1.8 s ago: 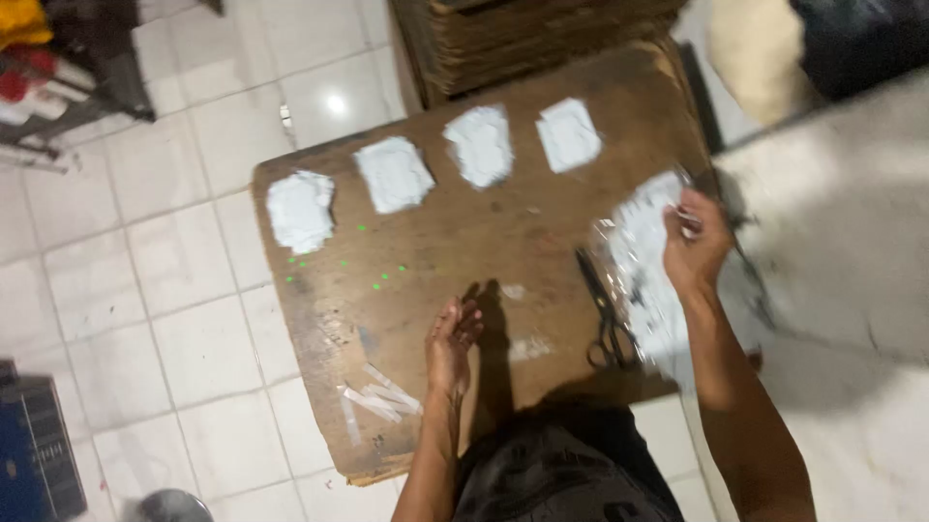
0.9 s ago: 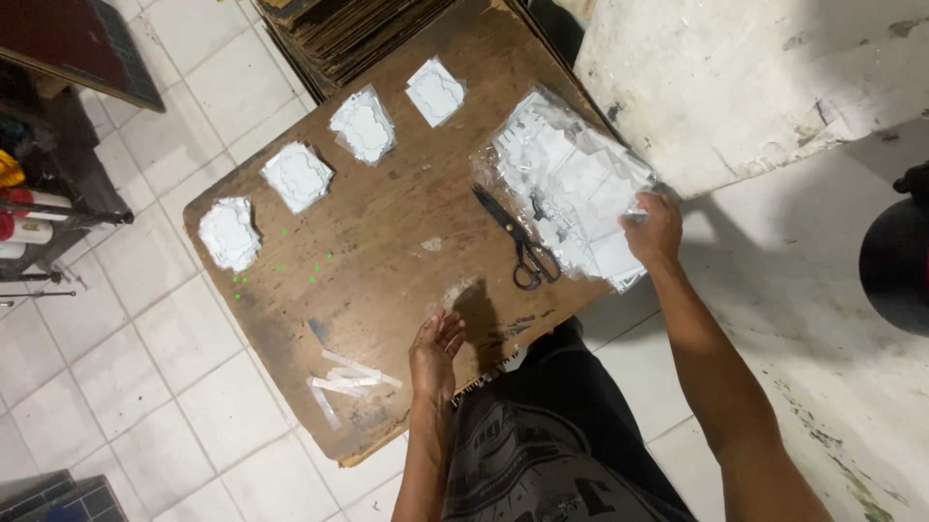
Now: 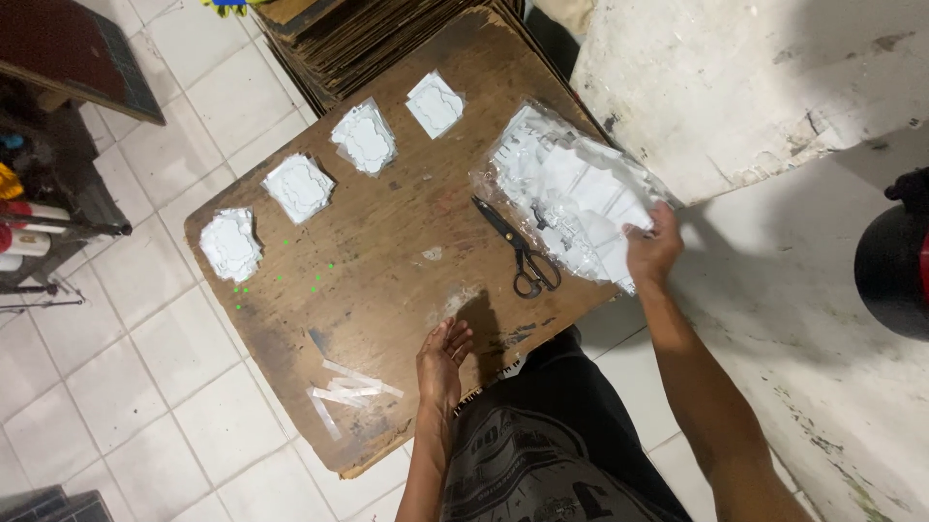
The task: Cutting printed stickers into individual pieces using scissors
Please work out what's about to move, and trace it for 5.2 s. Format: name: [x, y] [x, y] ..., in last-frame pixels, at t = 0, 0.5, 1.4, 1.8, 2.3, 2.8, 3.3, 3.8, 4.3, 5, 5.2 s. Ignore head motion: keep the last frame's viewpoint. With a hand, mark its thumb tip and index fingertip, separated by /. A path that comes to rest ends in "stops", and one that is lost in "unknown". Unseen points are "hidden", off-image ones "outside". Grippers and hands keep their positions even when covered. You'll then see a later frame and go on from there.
black scissors: [520, 248] [520, 248] [520, 248] [520, 248] [507, 260] [457, 304] [446, 296] [447, 297] [448, 296] [441, 285] [442, 286]
white sticker strip with pointed edges: [601, 196] [645, 225] [399, 258] [406, 277] [402, 265] [395, 260] stops
left hand: [444, 326]/[454, 319] [460, 316]/[467, 309] [403, 285]/[379, 274] [416, 284]/[400, 281] [416, 270]/[401, 268] [407, 263]/[396, 263] [411, 259]/[397, 260] stops
right hand: [622, 226]/[655, 202] [675, 251]/[700, 235] [449, 230]/[451, 223] [525, 289]/[527, 259] [503, 293]/[512, 269] [470, 321]/[473, 308] [457, 309]/[462, 303] [460, 311]/[464, 304] [462, 311]/[465, 303] [449, 301]/[458, 294] [452, 304]/[460, 296]

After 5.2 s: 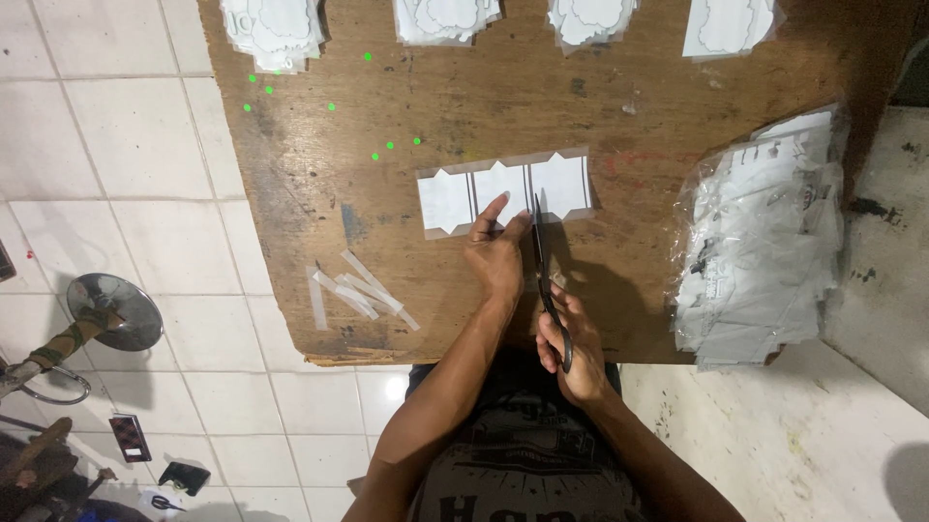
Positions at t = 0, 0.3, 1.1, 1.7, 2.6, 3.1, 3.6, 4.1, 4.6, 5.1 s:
black scissors: [547, 284] [546, 284] [545, 273] [545, 263] [568, 212] [619, 195] [544, 300] [539, 287] [539, 287] [539, 274]
white sticker strip with pointed edges: [505, 194] [505, 194] [505, 196] [505, 200] [479, 219] [514, 195] [520, 198] stops
left hand: [530, 213]/[505, 195] [529, 212]/[503, 195] [529, 221]/[506, 202] [532, 223]/[507, 201] [526, 243]/[503, 221] [513, 217]/[487, 196] [519, 219]/[490, 197] [521, 220]/[495, 199] [525, 222]/[497, 201] [523, 229]/[497, 209]
right hand: [545, 315]/[547, 290] [543, 314]/[548, 289] [542, 310]/[548, 282] [545, 298]/[551, 272] [548, 254]/[573, 216] [598, 235]/[632, 198] [549, 331]/[549, 301] [545, 322]/[546, 294] [540, 328]/[547, 294] [540, 314]/[547, 282]

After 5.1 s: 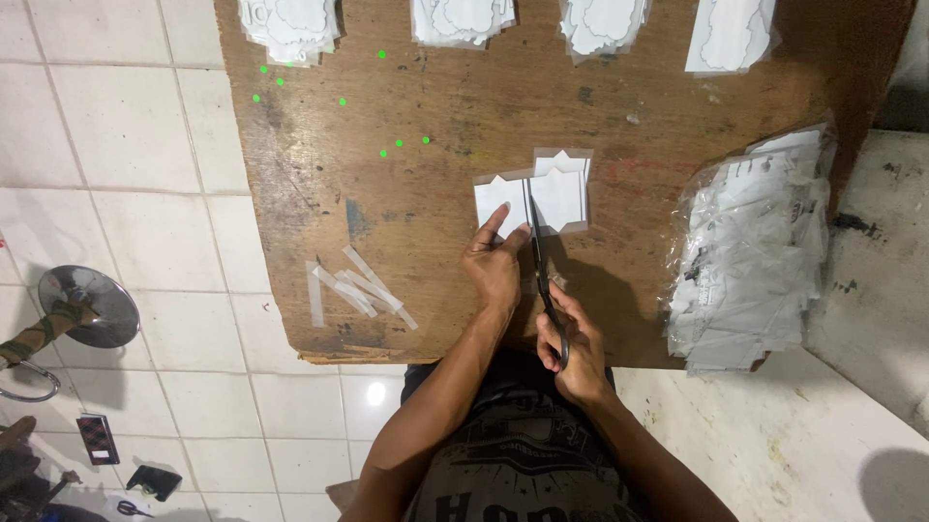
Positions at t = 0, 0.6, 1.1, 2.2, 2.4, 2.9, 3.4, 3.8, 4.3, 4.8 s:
black scissors: [543, 276] [543, 255] [647, 225] stops
white sticker strip with pointed edges: [528, 203] [504, 209] [474, 225] [466, 236] [413, 238] [374, 229] [363, 146] [441, 145] outside outside
white sticker piece with pointed edges: [563, 161] [563, 161] [563, 161] [480, 228] [412, 231] [373, 222] [451, 7] outside stops
white sticker piece with pointed edges: hidden [557, 203] [557, 203] [485, 221] [439, 167] outside stops
left hand: [526, 232]/[501, 211] [532, 234]/[505, 212] [490, 250]/[470, 227] [468, 240]/[458, 237] [414, 240]/[403, 229] [376, 236]/[372, 237] [393, 176]/[369, 155] [453, 179]/[437, 143] [472, 207]/[444, 168] [526, 268]/[516, 236]
right hand: [541, 315]/[548, 285] [541, 287]/[549, 257] [613, 271]/[641, 246] [511, 230]/[523, 186] [467, 169]/[478, 131] [343, 17]/outside [491, 49]/[483, 36] [449, 143]/[454, 125] [633, 9]/outside [720, 363]/[722, 364]

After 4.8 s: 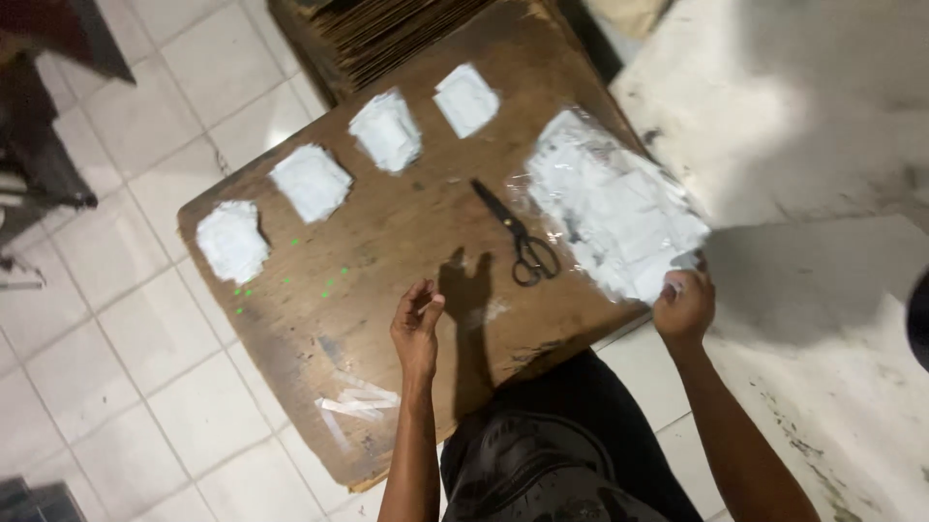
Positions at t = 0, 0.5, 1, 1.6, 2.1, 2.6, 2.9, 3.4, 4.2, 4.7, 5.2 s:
black scissors: [520, 235] [520, 235] [520, 235] [520, 235] [520, 235] [527, 266] [500, 317] [461, 300] [463, 300] [457, 290] [443, 276]
white sticker strip with black lines: [639, 232] [644, 238] [652, 246] [596, 287] [418, 291] [416, 269] [408, 268] stops
left hand: [441, 298]/[424, 282] [507, 344]/[490, 322] [515, 352]/[499, 330] [580, 374]/[579, 334] [434, 294]/[412, 286] [434, 274]/[415, 268] stops
right hand: [666, 281]/[666, 280] [650, 277]/[687, 259] [693, 277]/[705, 271] [682, 274]/[684, 256] [523, 277]/[526, 252] [524, 298]/[527, 276] [519, 343]/[512, 316] [475, 319]/[475, 305] [473, 324]/[473, 305] [466, 311]/[467, 293] [451, 296]/[453, 277]

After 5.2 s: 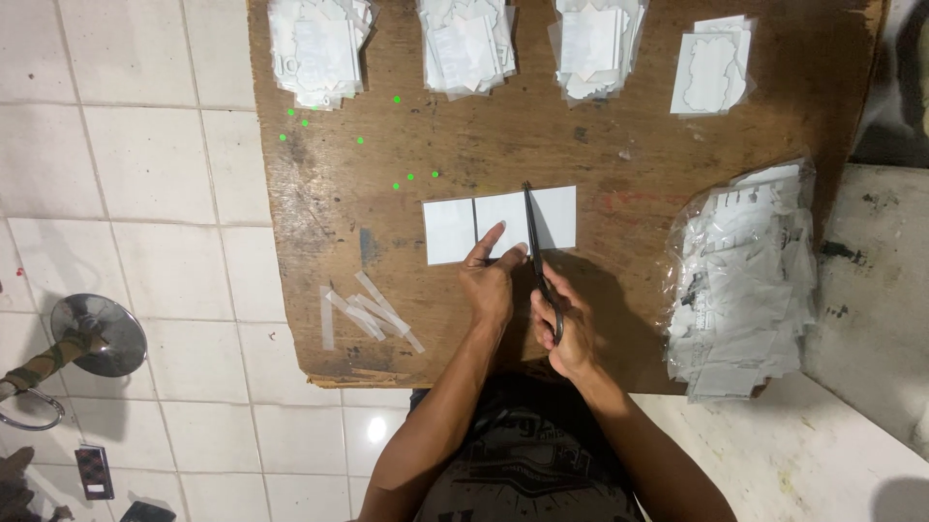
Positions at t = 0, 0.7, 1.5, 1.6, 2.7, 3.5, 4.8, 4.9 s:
black scissors: [539, 265] [602, 214] [541, 315] [540, 314] [541, 302] [540, 271] [642, 259] [642, 259]
white sticker strip with black lines: [499, 225] [521, 223] [520, 218] [521, 217] [524, 223] [504, 232] [465, 298] [485, 289]
white rectangular sticker piece: [556, 218] [556, 218] [556, 218] [556, 218] [556, 218] [556, 218] [508, 320] [498, 314]
white rectangular sticker piece: hidden hidden hidden hidden hidden [557, 225] [501, 281] [496, 283]
left hand: [527, 247]/[501, 224] [517, 245]/[497, 223] [519, 241]/[495, 221] [520, 241]/[495, 221] [527, 249]/[501, 227] [530, 253]/[504, 229] [495, 320]/[468, 282] [498, 301]/[492, 306]
right hand: [534, 292]/[540, 265] [570, 249]/[610, 208] [546, 341]/[545, 313] [545, 339]/[545, 311] [544, 329]/[547, 302] [541, 297]/[546, 272] [496, 297]/[505, 255] [497, 300]/[514, 245]

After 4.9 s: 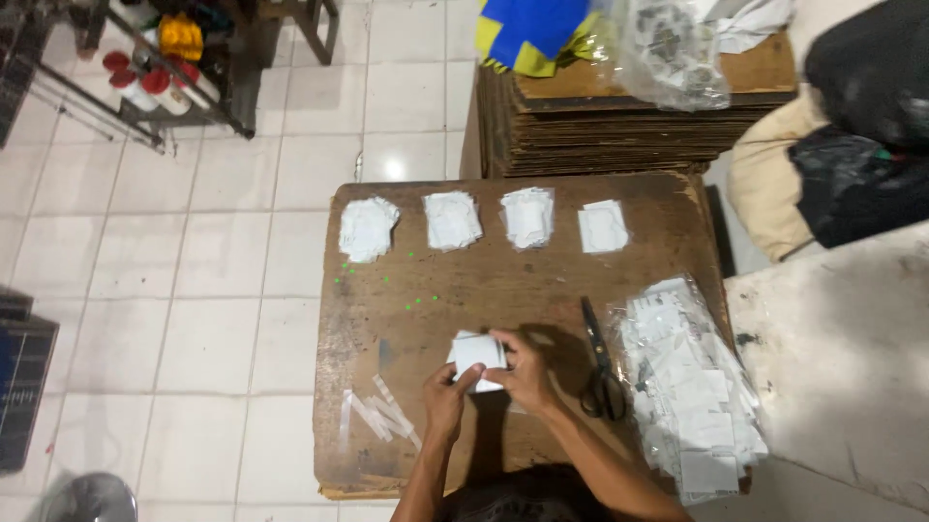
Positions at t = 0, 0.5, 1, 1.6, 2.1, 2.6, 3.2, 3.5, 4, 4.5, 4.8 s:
white sticker strip with black lines: [470, 360] [395, 340] [390, 328] [413, 297] [526, 221] stops
white rectangular sticker piece: [476, 360] [394, 334] [395, 328] [451, 224] stops
white rectangular sticker piece: [479, 358] [409, 289] [365, 227] stops
white sticker strip with gray print: hidden hidden hidden hidden hidden hidden [707, 424] [700, 439] [709, 441] outside [643, 431]
left hand: [480, 366]/[476, 372] [399, 352]/[400, 353] [396, 344]/[395, 342] [429, 319]/[417, 303] [475, 337]/[465, 317] [482, 377]/[478, 358] [541, 436]/[535, 414] [539, 441]/[535, 419] [560, 448]/[557, 426] outside/[650, 503] [643, 471]/[646, 426]
right hand: [482, 374]/[492, 333] [417, 299]/[420, 282] [396, 288]/[402, 281] [441, 263]/[448, 257] [545, 214]/[560, 200] [720, 471]/[728, 463] [694, 462]/[738, 467] [714, 469]/[736, 471] [737, 474]/[743, 473] outside [712, 451]/[714, 434]

